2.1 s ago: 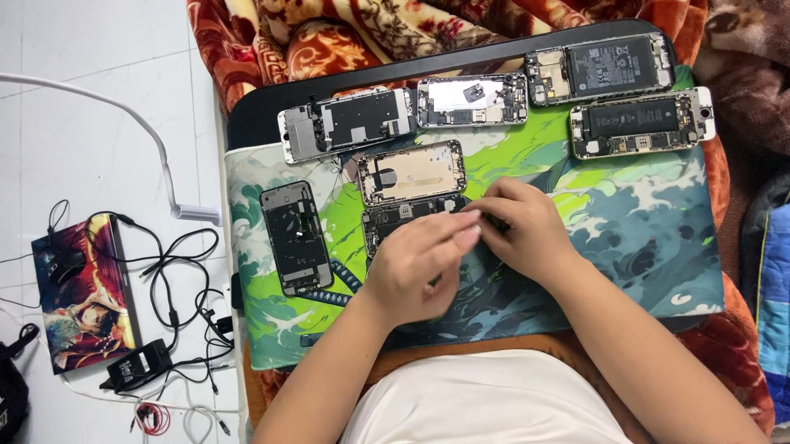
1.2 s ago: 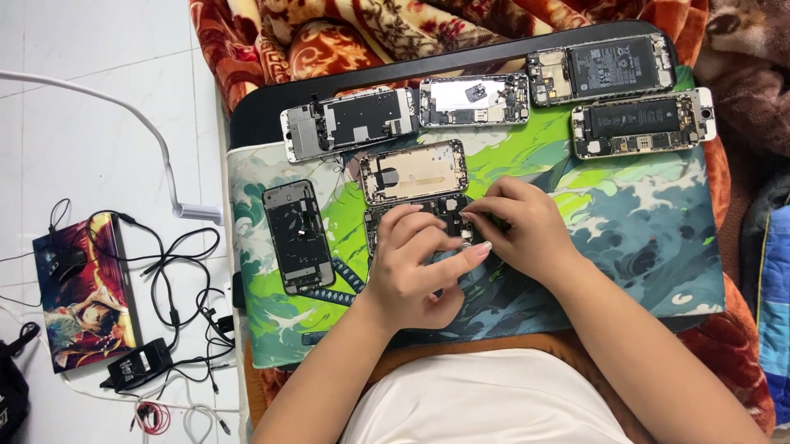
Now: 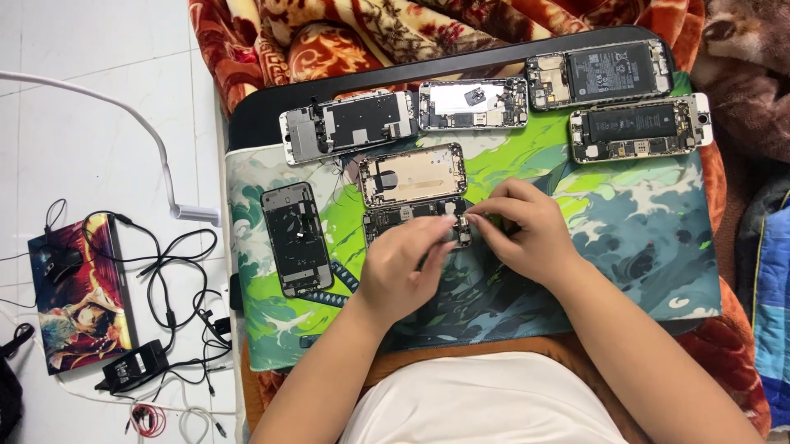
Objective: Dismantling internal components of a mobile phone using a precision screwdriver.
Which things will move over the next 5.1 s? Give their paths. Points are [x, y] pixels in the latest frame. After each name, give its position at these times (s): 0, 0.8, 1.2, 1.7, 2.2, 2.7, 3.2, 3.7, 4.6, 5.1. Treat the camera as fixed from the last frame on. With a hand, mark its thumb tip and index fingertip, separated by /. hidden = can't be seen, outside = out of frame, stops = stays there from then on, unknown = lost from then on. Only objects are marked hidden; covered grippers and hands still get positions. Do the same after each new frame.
silver precision screwdriver: [449, 222] [444, 219] [455, 223] [448, 219] [441, 216] [434, 213] [435, 216] [463, 226] hidden hidden
left hand: [451, 240]/[455, 213] [449, 232]/[447, 209] [460, 234]/[468, 211] [457, 252]/[492, 229] [459, 257]/[491, 225] [438, 222]/[420, 188] [444, 222]/[422, 191] [464, 239]/[473, 214] [453, 270]/[491, 243] [463, 239]/[478, 218]

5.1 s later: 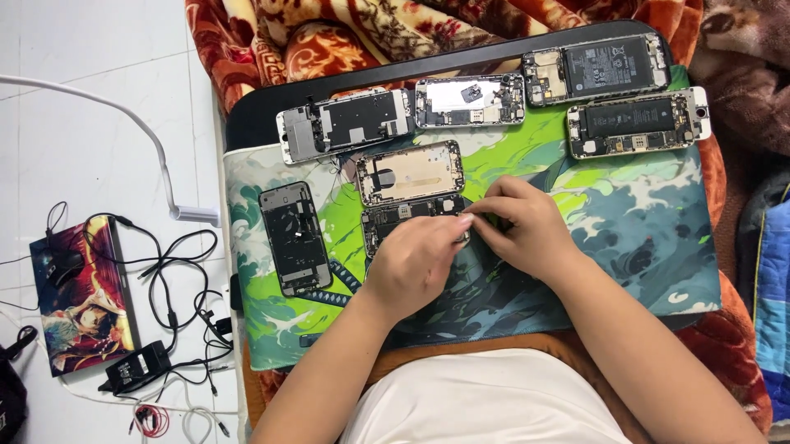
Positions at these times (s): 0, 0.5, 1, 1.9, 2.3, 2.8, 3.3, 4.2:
silver precision screwdriver: hidden [433, 218] [437, 208] hidden hidden hidden [431, 207] [451, 204]
left hand: [460, 236]/[475, 215] [439, 224]/[425, 195] [442, 217]/[427, 188] [458, 234]/[490, 211] [448, 252]/[489, 217] [452, 246]/[487, 213] [438, 215]/[420, 181] [457, 212]/[453, 181]
right hand: [473, 216]/[473, 211] [468, 222]/[467, 222] [482, 202]/[476, 202] [485, 207]/[477, 205] [488, 211]/[476, 206] [487, 209]/[475, 205] [474, 214]/[469, 214] [485, 203]/[480, 202]

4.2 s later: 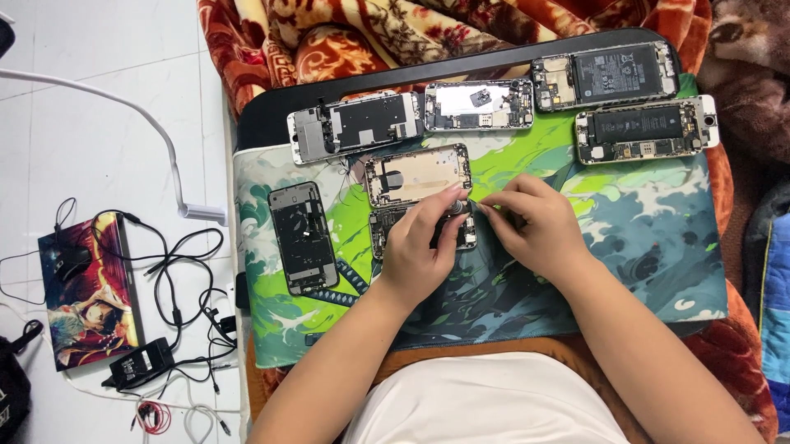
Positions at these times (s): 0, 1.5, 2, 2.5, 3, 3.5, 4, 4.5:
silver precision screwdriver: [458, 205] [453, 205] [447, 205] [437, 201] [443, 203] [455, 217] [460, 227] [435, 216]
left hand: [464, 213]/[460, 182] [457, 215]/[448, 180] [453, 211]/[436, 174] [444, 212]/[416, 177] [452, 214]/[431, 175] [462, 223]/[454, 196] [457, 238]/[457, 213] [445, 219]/[424, 194]
right hand: [491, 205]/[486, 203] [486, 214]/[482, 211] [480, 218]/[476, 218] [480, 216]/[476, 216] [478, 217]/[475, 217] [476, 220]/[469, 222] [482, 236]/[475, 225] [479, 226]/[474, 225]

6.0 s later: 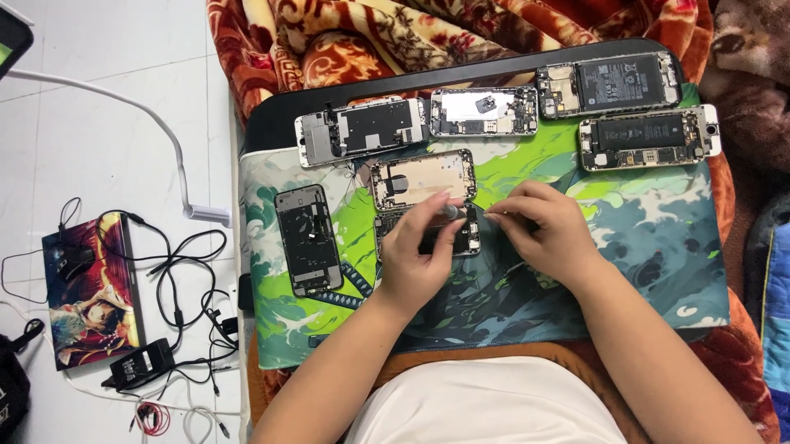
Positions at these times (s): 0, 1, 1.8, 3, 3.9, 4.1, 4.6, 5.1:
silver precision screwdriver: [452, 212] hidden hidden hidden hidden [463, 211] [470, 212] hidden
left hand: [457, 220]/[445, 190] [472, 241]/[505, 213] [468, 251]/[513, 213] [467, 256]/[510, 224] [473, 226]/[499, 203] [470, 216]/[465, 188] [473, 218]/[478, 191] [502, 215]/[512, 205]

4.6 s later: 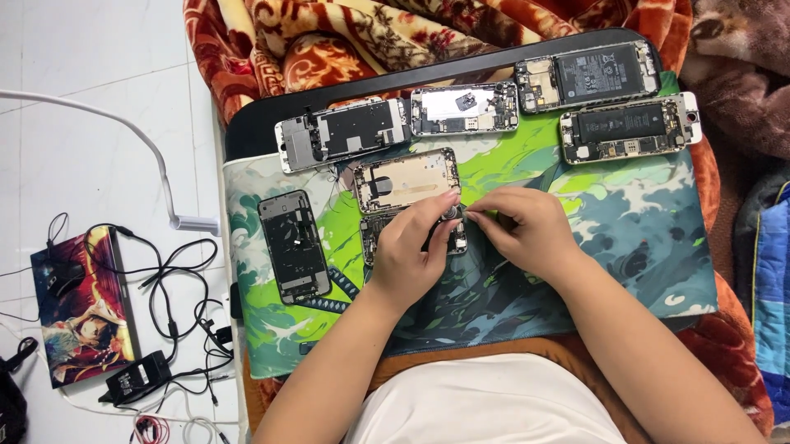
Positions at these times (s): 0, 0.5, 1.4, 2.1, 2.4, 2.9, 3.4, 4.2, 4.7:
silver precision screwdriver: [451, 211] hidden hidden [455, 213] [437, 204] [436, 202] [442, 204] [441, 205] [435, 205]
left hand: [455, 217]/[456, 189] [483, 213]/[491, 202] [443, 236]/[488, 196] [453, 230]/[478, 198] [443, 212]/[425, 175] [445, 211]/[420, 171] [453, 216]/[430, 180] [450, 219]/[428, 184] [448, 218]/[423, 186]

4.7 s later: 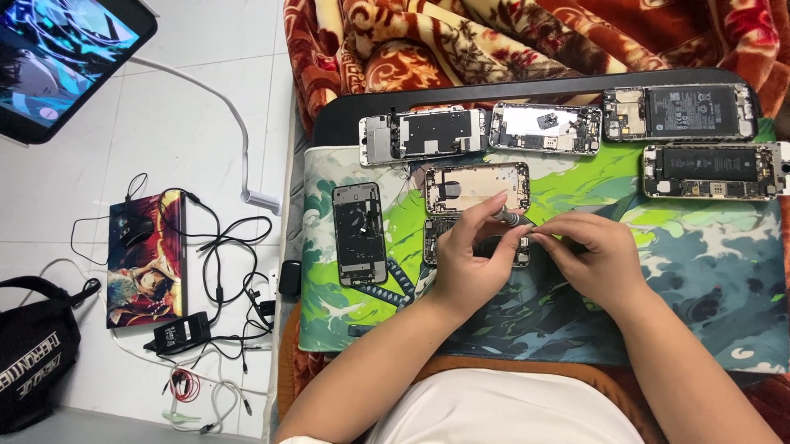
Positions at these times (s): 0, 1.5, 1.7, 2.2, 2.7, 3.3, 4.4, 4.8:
silver precision screwdriver: [510, 217] [531, 239] [529, 238] [524, 234] [518, 231] [509, 224] [499, 221] [499, 223]
left hand: [519, 232]/[504, 197] [539, 247]/[552, 217] [536, 264]/[576, 245] [516, 273]/[563, 249] [521, 241]/[522, 205] [515, 234]/[501, 196] [506, 230]/[494, 192] [510, 234]/[493, 199]

